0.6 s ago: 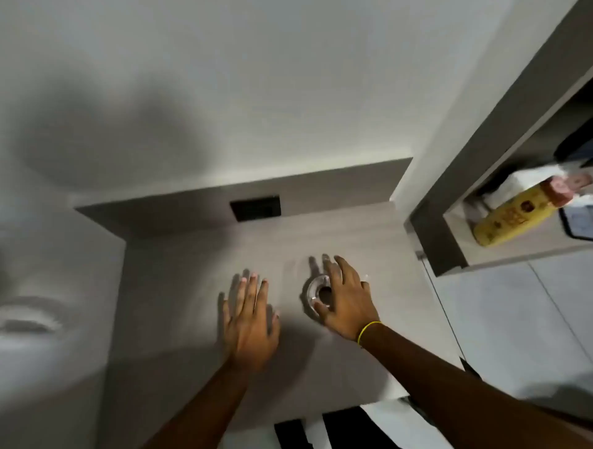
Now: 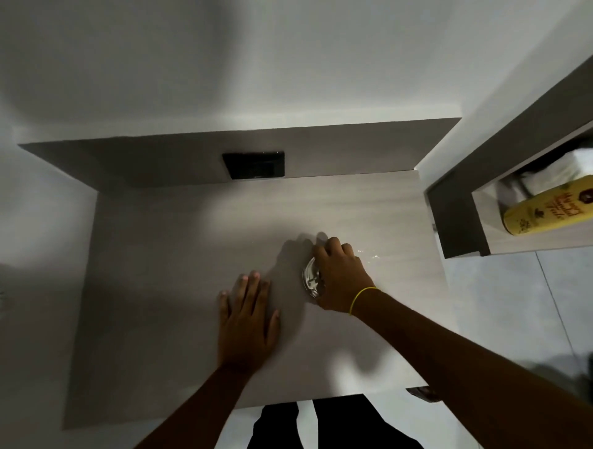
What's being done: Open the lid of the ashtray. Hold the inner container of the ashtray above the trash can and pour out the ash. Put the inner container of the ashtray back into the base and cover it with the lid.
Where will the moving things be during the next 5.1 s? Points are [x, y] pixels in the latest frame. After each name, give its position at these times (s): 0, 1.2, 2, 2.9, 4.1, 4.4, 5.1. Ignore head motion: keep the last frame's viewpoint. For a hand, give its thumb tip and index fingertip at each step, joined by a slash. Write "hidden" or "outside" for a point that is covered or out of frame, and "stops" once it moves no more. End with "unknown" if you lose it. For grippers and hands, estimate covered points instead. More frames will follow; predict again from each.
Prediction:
ring-shaped steel ashtray lid: [320, 276] [380, 267] [384, 267] stops
round steel ashtray bowl: hidden [323, 271] [444, 300] [469, 376] [460, 368] [494, 364] [344, 277]
left hand: [274, 310]/[263, 281] [274, 313]/[265, 284] [414, 367]/[436, 349] [409, 371]/[438, 356] [410, 370]/[436, 354] [410, 365]/[435, 337] [307, 293]/[294, 261]
right hand: [315, 300]/[317, 252] [360, 276]/[375, 253] [454, 318]/[466, 297] [479, 380]/[476, 345] [461, 372]/[477, 372] [489, 380]/[500, 386] [353, 286]/[369, 279]

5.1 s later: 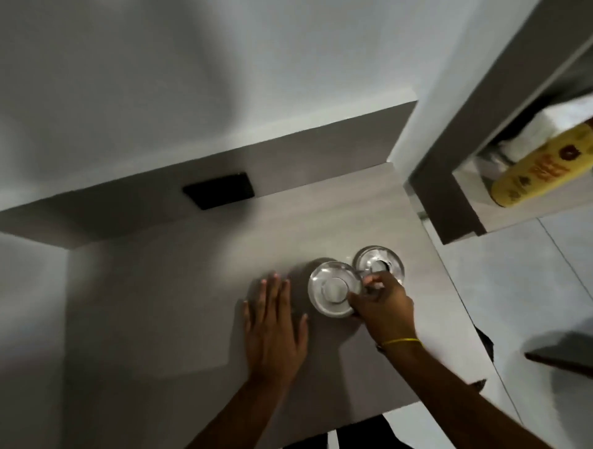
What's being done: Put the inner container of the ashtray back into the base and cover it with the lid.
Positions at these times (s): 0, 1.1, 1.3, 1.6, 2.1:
ring-shaped steel ashtray lid: [379, 266] [367, 270] [335, 267] [291, 279] [289, 280]
round steel ashtray bowl: [335, 289] [302, 282] [302, 282] hidden hidden
left hand: [301, 314]/[281, 282] [275, 311]/[257, 283] [275, 310]/[257, 282] [277, 309]/[257, 281] [282, 311]/[261, 283]
right hand: [346, 297]/[361, 286] [349, 293]/[358, 253] [314, 288]/[327, 244] [278, 304]/[278, 255] [283, 309]/[277, 261]

